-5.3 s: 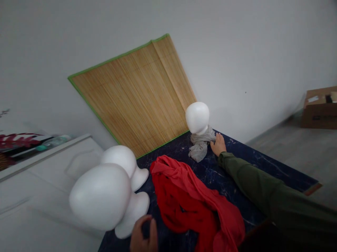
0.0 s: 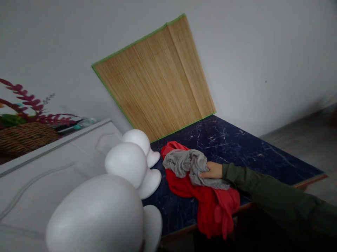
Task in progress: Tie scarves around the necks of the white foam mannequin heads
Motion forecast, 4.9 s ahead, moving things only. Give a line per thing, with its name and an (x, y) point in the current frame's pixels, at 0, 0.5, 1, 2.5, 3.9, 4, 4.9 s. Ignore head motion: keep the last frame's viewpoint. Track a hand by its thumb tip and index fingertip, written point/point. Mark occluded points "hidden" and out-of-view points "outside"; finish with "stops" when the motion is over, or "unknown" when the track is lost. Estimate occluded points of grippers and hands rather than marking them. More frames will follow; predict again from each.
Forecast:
gray scarf: (191, 166) (191, 166) (190, 169) (193, 180) (196, 182) stops
right hand: (200, 177)/(198, 174) (202, 173)/(207, 173) (199, 175)/(201, 181) (201, 171)/(198, 168) (204, 172)/(202, 169) stops

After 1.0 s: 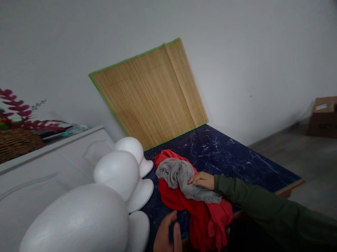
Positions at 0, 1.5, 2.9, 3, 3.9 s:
gray scarf: (184, 178) (187, 190) (190, 191) stops
right hand: (193, 183)/(194, 190) (195, 180)/(192, 177) (197, 180)/(195, 178) stops

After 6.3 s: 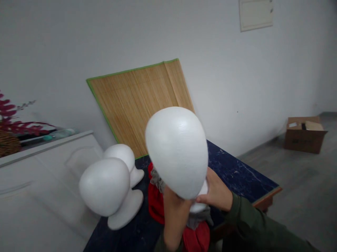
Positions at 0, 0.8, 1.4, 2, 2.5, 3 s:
white foam mannequin head: (177, 154) (214, 158) (210, 157) stops
gray scarf: (196, 217) (179, 199) (176, 194) (207, 192) (217, 198) (185, 196)
left hand: (188, 193)/(176, 178) (159, 179)/(159, 175) (163, 185)/(160, 176) (168, 181)/(164, 174) (162, 179)/(162, 177) unknown

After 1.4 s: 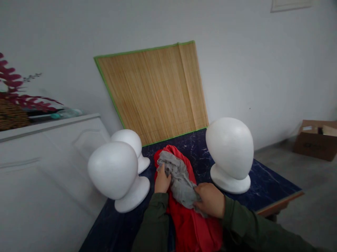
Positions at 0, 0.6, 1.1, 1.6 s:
gray scarf: (183, 185) (218, 186) (227, 193) (192, 188)
right hand: (194, 203)/(194, 194) (262, 183)/(251, 178) (292, 200)/(281, 188) (214, 213)/(208, 184)

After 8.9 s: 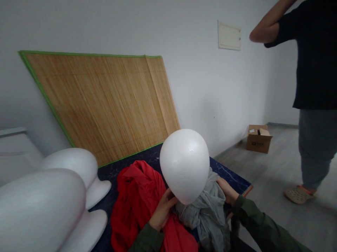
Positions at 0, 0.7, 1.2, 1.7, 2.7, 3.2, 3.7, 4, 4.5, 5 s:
white foam mannequin head: (185, 166) hidden hidden (176, 129) stops
gray scarf: (206, 206) (202, 192) (188, 168) (180, 156) (177, 155) (180, 155) stops
coral pink scarf: (153, 196) (153, 196) (153, 196) (153, 196) (153, 196) (167, 212) (177, 197) (170, 210) (180, 205) (176, 205)
left hand: (180, 198)/(181, 187) (180, 196)/(181, 194) (180, 198)/(180, 191) (182, 199)/(181, 192) (149, 185)/(150, 183) (145, 188)/(143, 188) (145, 185)/(146, 190) (157, 188)/(157, 183) (149, 185)/(148, 182) (157, 188)/(158, 183)

